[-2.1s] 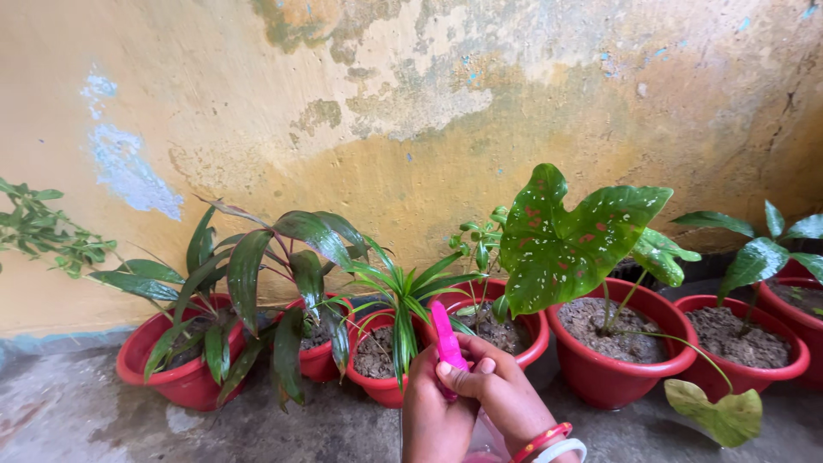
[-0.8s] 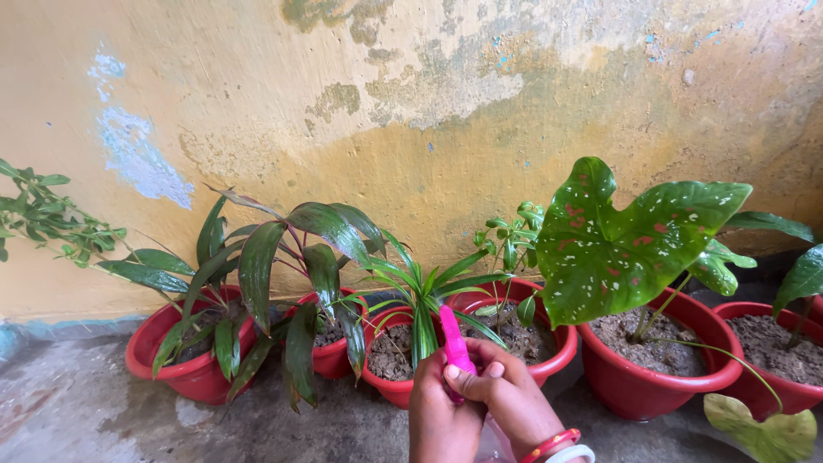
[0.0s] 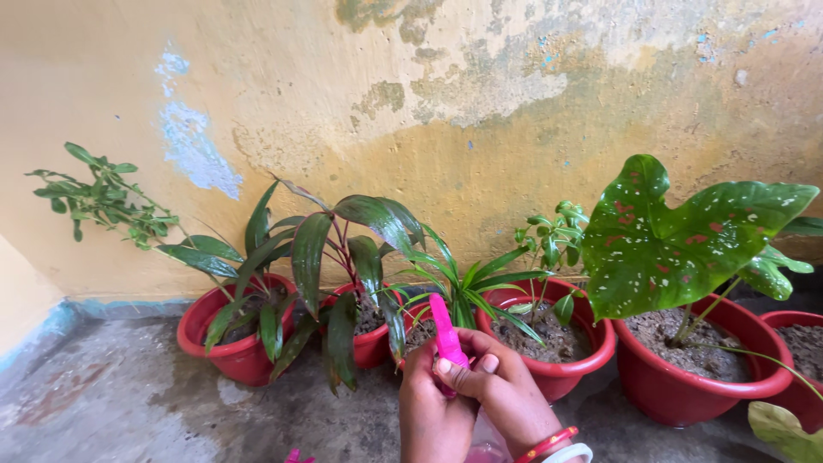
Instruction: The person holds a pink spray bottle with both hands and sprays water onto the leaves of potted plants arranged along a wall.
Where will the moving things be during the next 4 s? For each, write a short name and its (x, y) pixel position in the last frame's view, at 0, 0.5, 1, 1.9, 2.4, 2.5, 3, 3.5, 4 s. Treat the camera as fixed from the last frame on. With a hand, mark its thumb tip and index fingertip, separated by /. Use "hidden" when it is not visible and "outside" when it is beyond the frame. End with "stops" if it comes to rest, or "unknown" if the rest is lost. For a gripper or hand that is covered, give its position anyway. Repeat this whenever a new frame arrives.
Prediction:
clear spray bottle with pink nozzle: (450, 349) (421, 352) (406, 353) (385, 354) (369, 355) (369, 353) (388, 294) (377, 191) (368, 229)
left hand: (491, 358)/(465, 344) (465, 356)/(436, 342) (449, 358)/(417, 335) (432, 358)/(400, 339) (415, 360)/(379, 335) (416, 358)/(382, 337) (432, 300)/(405, 292) (400, 216)/(396, 215) (394, 248)/(394, 241)
right hand: (443, 367)/(438, 336) (413, 370)/(411, 340) (397, 371)/(389, 334) (377, 371)/(375, 336) (362, 374)/(359, 337) (362, 369)/(361, 333) (383, 314)/(373, 285) (362, 194)/(354, 205) (362, 241)/(361, 241)

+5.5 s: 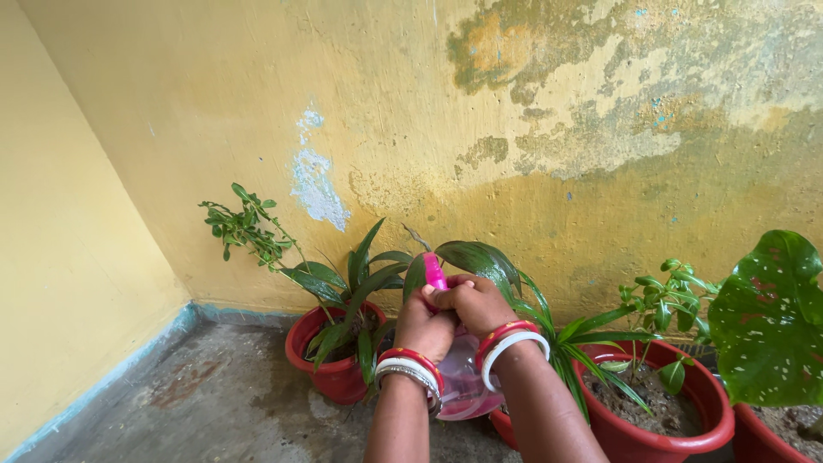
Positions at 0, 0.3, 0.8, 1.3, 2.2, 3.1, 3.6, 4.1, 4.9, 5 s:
clear spray bottle with pink nozzle: (437, 280) (418, 284) (382, 291) (376, 292) (397, 281) (429, 261) (477, 276) (485, 278) (408, 292) (401, 289)
left hand: (463, 295)/(461, 291) (445, 298)/(446, 291) (410, 297)/(403, 296) (405, 301)/(395, 301) (423, 291)/(410, 286) (468, 262)/(451, 269) (516, 269)/(503, 294) (528, 277)/(510, 294) (448, 292)/(436, 309) (442, 291)/(432, 307)
right hand: (429, 290)/(426, 288) (409, 295)/(405, 293) (373, 303)/(372, 300) (364, 303)/(366, 299) (385, 291)/(384, 284) (435, 271)/(422, 262) (469, 285)/(467, 306) (485, 285)/(471, 300) (408, 299)/(405, 328) (400, 294)/(390, 317)

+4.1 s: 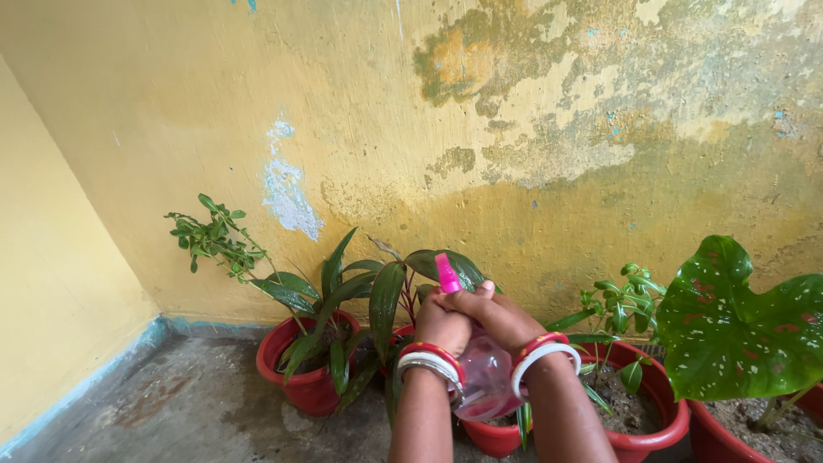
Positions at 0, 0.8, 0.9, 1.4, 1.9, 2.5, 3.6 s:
clear spray bottle with pink nozzle: (450, 283) (374, 299) (367, 296) (324, 303) (315, 313) (400, 289) (452, 291)
left hand: (490, 282)/(474, 299) (412, 298)/(402, 315) (406, 298)/(398, 314) (361, 303)/(357, 316) (354, 314)/(349, 329) (442, 297)/(433, 312) (493, 302)/(484, 311)
right hand: (449, 290)/(437, 306) (373, 306)/(372, 335) (365, 302)/(357, 325) (319, 310)/(316, 338) (313, 322)/(306, 343) (402, 298)/(392, 312) (456, 299)/(443, 315)

